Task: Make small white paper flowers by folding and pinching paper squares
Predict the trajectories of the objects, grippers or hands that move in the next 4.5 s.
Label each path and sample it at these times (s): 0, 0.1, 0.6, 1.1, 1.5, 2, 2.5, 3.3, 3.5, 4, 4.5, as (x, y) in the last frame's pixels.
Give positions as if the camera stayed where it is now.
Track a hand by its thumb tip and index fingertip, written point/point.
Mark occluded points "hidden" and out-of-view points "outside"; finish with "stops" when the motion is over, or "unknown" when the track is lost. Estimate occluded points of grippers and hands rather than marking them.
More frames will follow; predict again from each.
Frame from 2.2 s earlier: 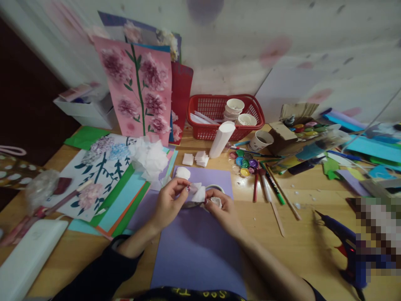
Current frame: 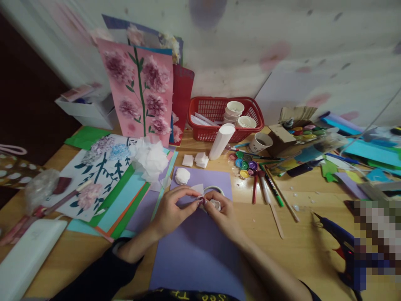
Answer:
thin white paper square: (198, 191) (197, 192) (196, 193) (200, 194) (198, 191) (199, 191) (198, 192) (195, 192) (197, 195) (191, 184) (194, 189)
left hand: (198, 199)/(200, 198) (198, 199)/(197, 200) (200, 200)/(193, 202) (195, 200)/(203, 199) (196, 200)/(204, 199) (196, 199)/(203, 199) (196, 199)/(204, 199) (193, 198)/(196, 198) (191, 194)/(192, 193) (186, 188)/(185, 186) (193, 197)/(195, 195)

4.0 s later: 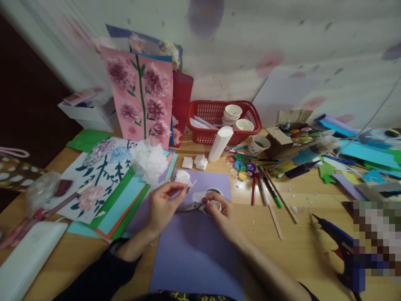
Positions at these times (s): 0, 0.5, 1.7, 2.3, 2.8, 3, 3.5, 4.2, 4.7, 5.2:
stack of white paper squares: (216, 205) (213, 207) (214, 209) (213, 207) (208, 212) (207, 212) (211, 205) (211, 210) stops
thin white paper square: (190, 186) (194, 191) (166, 176) hidden hidden hidden hidden hidden hidden hidden
thin white paper square: hidden hidden hidden hidden hidden hidden (195, 198) (197, 206) stops
left hand: (185, 190)/(185, 188) (192, 198)/(195, 197) (166, 174)/(163, 171) (201, 202)/(203, 198) (203, 206)/(203, 204) (202, 206)/(202, 203) (191, 198)/(187, 199) (201, 213)/(193, 203) (203, 221)/(195, 205) (202, 219)/(192, 203)
right hand: (204, 199)/(204, 207) (201, 201)/(201, 210) (206, 194)/(198, 199) (217, 183)/(201, 184) (216, 186)/(200, 193) (216, 186)/(199, 191) (211, 191)/(202, 189) (196, 207)/(197, 213) (197, 209)/(197, 215) (196, 210)/(195, 216)

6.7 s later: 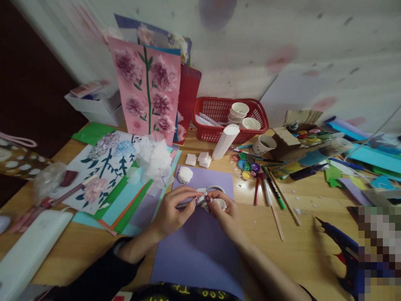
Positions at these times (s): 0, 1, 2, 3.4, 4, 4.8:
left hand: (195, 199)/(204, 196) (197, 201)/(204, 195) (197, 199)/(202, 202) (193, 195)/(195, 194) (194, 202)/(204, 195) (194, 202)/(205, 199)

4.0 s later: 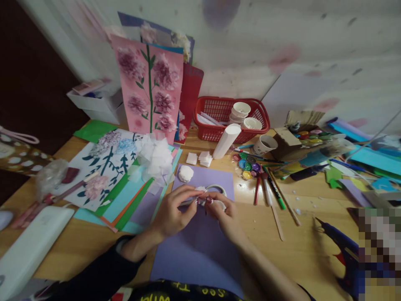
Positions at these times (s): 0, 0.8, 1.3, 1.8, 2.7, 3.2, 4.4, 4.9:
stack of white paper squares: (219, 205) (219, 204) (219, 203) (220, 203) (221, 203) (217, 205) (213, 210) (211, 208)
thin white paper square: (201, 193) (202, 196) (201, 196) (202, 197) (186, 177) (165, 172) hidden hidden
left hand: (194, 200)/(204, 194) (195, 201)/(206, 198) (195, 202)/(206, 199) (195, 202)/(206, 200) (184, 181)/(183, 170) (166, 173)/(164, 165) (206, 204)/(207, 203) (204, 204)/(206, 205)

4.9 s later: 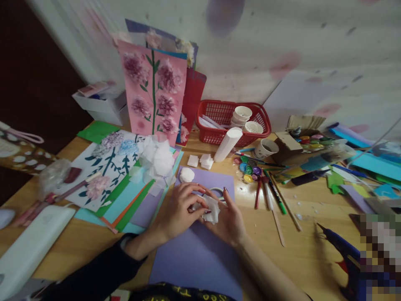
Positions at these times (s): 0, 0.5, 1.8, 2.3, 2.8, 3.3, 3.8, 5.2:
stack of white paper squares: (212, 212) (210, 213) (217, 215) (218, 207) (217, 208) (217, 208) (216, 209) (221, 206)
thin white paper square: hidden hidden (199, 195) (200, 199) (201, 203) (201, 203) (200, 204) (192, 185)
left hand: (205, 207)/(206, 208) (204, 205)/(206, 205) (193, 192)/(191, 187) (201, 204)/(199, 195) (202, 208)/(200, 201) (202, 210)/(200, 201) (202, 209)/(201, 202) (189, 184)/(186, 178)
right hand: (220, 188)/(201, 187) (220, 189)/(201, 188) (212, 200)/(207, 193) (200, 207)/(206, 205) (202, 204)/(204, 210) (205, 205)/(204, 211) (204, 205)/(203, 210) (209, 200)/(209, 207)

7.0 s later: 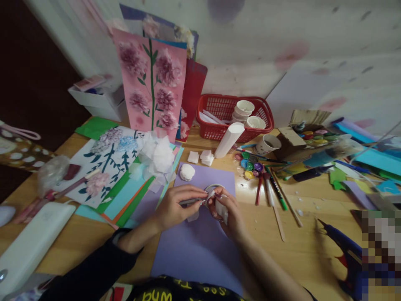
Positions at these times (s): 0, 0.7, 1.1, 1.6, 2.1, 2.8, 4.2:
thin white paper square: (210, 193) (210, 194) (210, 194) (210, 194) (210, 194) (202, 198) (201, 198)
left hand: (200, 200)/(209, 197) (200, 201)/(210, 197) (201, 200)/(210, 197) (201, 200)/(210, 197) (201, 200)/(210, 198) (197, 195)/(203, 195) (199, 194)/(196, 183)
right hand: (216, 194)/(213, 199) (216, 192)/(213, 197) (216, 193)/(212, 198) (216, 193)/(212, 198) (215, 193)/(212, 198) (206, 199)/(205, 202) (207, 201)/(209, 198)

